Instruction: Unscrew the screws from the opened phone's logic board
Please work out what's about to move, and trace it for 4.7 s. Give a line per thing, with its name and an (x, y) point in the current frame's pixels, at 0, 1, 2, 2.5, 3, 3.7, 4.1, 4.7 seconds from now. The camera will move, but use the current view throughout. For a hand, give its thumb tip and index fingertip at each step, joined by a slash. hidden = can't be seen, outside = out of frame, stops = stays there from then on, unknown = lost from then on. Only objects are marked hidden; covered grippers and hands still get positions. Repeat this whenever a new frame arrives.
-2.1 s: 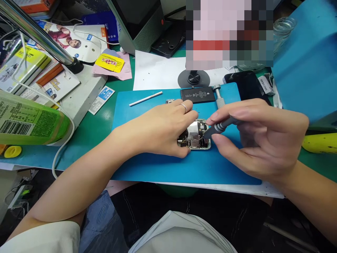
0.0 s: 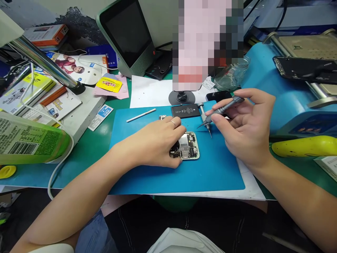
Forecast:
left hand: (179, 156)/(179, 138) (193, 132)/(188, 132) (147, 117)/(148, 120) (150, 115)/(149, 117) (149, 116)/(151, 119) (138, 122)/(135, 126) (144, 119)/(136, 124) (162, 111)/(153, 119)
right hand: (210, 118)/(231, 95) (208, 118)/(234, 96) (210, 116)/(238, 95) (210, 115)/(236, 94) (208, 113)/(235, 96) (206, 115)/(236, 98) (205, 117)/(235, 99) (206, 119)/(235, 102)

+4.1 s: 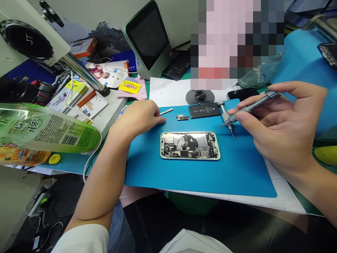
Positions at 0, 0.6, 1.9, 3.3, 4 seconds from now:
silver-grey precision screwdriver: (251, 108) (252, 111) (231, 142) (223, 150) (224, 151)
left hand: (162, 119)/(154, 124) (182, 111)/(172, 119) (207, 159)/(201, 140) (207, 148)/(208, 150) (201, 143)/(207, 151)
right hand: (228, 117)/(266, 97) (229, 119)/(267, 100) (221, 149)/(223, 141) (218, 156)/(228, 143) (219, 154)/(229, 147)

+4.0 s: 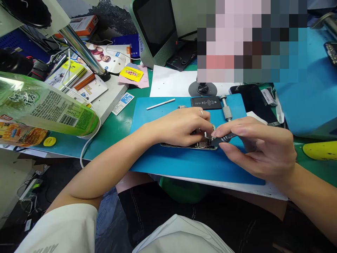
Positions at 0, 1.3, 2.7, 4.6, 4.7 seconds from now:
silver-grey precision screwdriver: (225, 138) (225, 139) (236, 133) hidden (269, 115)
left hand: (201, 133)/(206, 141) (202, 138)/(209, 147) (203, 142)/(205, 149) (162, 109)/(167, 110) (163, 104)/(168, 105)
right hand: (219, 143)/(234, 130) (218, 148)/(233, 133) (220, 139)/(246, 117) unknown

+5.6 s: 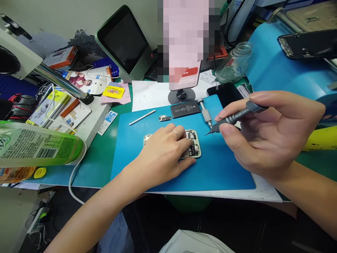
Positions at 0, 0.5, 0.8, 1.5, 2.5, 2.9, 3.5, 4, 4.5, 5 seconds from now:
tiny metal bracket: hidden hidden hidden hidden hidden hidden hidden (164, 127) (150, 116) (144, 124)
left hand: (194, 156)/(187, 149) (194, 153)/(186, 152) (195, 153)/(187, 152) (192, 153)/(189, 153) (187, 145)/(188, 151) (189, 145)/(186, 152) (190, 147)/(189, 152) (170, 127)/(171, 132) (149, 117)/(151, 118) (141, 123)/(143, 124)
right hand: (214, 124)/(243, 88) (214, 125)/(242, 86) (211, 126)/(239, 86) (208, 132)/(239, 99) (205, 133)/(250, 95) (200, 135)/(249, 90) (205, 128)/(252, 90) (217, 121)/(235, 87) (218, 121)/(239, 84) (217, 121)/(235, 82)

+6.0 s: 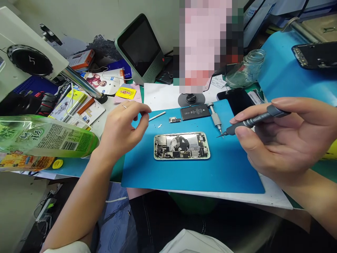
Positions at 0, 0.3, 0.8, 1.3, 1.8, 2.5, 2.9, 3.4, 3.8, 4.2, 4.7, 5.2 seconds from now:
silver-grey precision screwdriver: (253, 122) (237, 113) (228, 127) (214, 136) (206, 128) (208, 130) (210, 134) (218, 136) (209, 123) (144, 104) (150, 109) (149, 110)
left hand: (146, 114)/(150, 116) (194, 132)/(194, 123) (229, 143)/(212, 142) (216, 146)/(200, 146) (208, 132)/(204, 127) (197, 127)/(200, 126) (200, 131)/(202, 129) (201, 134)/(202, 135) (196, 126)/(198, 125) (143, 109)/(141, 108) (147, 111)/(146, 111) (152, 113)/(147, 113)
right hand: (232, 126)/(259, 100) (226, 119)/(258, 96) (224, 131)/(243, 108) (226, 123)/(226, 112) (224, 126)/(229, 118) (228, 142)/(228, 128) (225, 150)/(222, 128) (211, 140)/(210, 131) (221, 128)/(232, 106) (248, 104)/(249, 104) (222, 115)/(222, 115) (220, 118)/(217, 118)

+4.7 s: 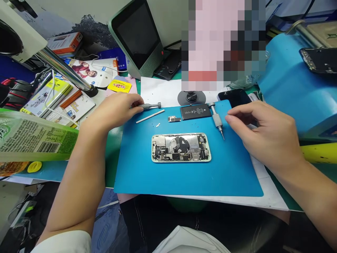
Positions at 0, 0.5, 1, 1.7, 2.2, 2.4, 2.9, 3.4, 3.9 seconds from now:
dark ribbed precision screwdriver: hidden hidden hidden (280, 148) (275, 137) (274, 138) (296, 138) (221, 121) (223, 120)
left hand: (144, 108)/(142, 107) (149, 111)/(143, 110) (152, 107)/(147, 108) (146, 107)/(147, 107) (147, 107)/(147, 107) (148, 107)/(147, 107) (153, 96)/(156, 101) (214, 144)/(203, 148) (184, 163)/(184, 129)
right hand: (225, 116)/(225, 116) (222, 119)/(218, 119) (231, 114)/(226, 113) (289, 101)/(273, 97) (264, 137)/(251, 123) (265, 140)/(250, 125) (278, 128)/(304, 86) (215, 130)/(243, 88) (221, 126)/(235, 91)

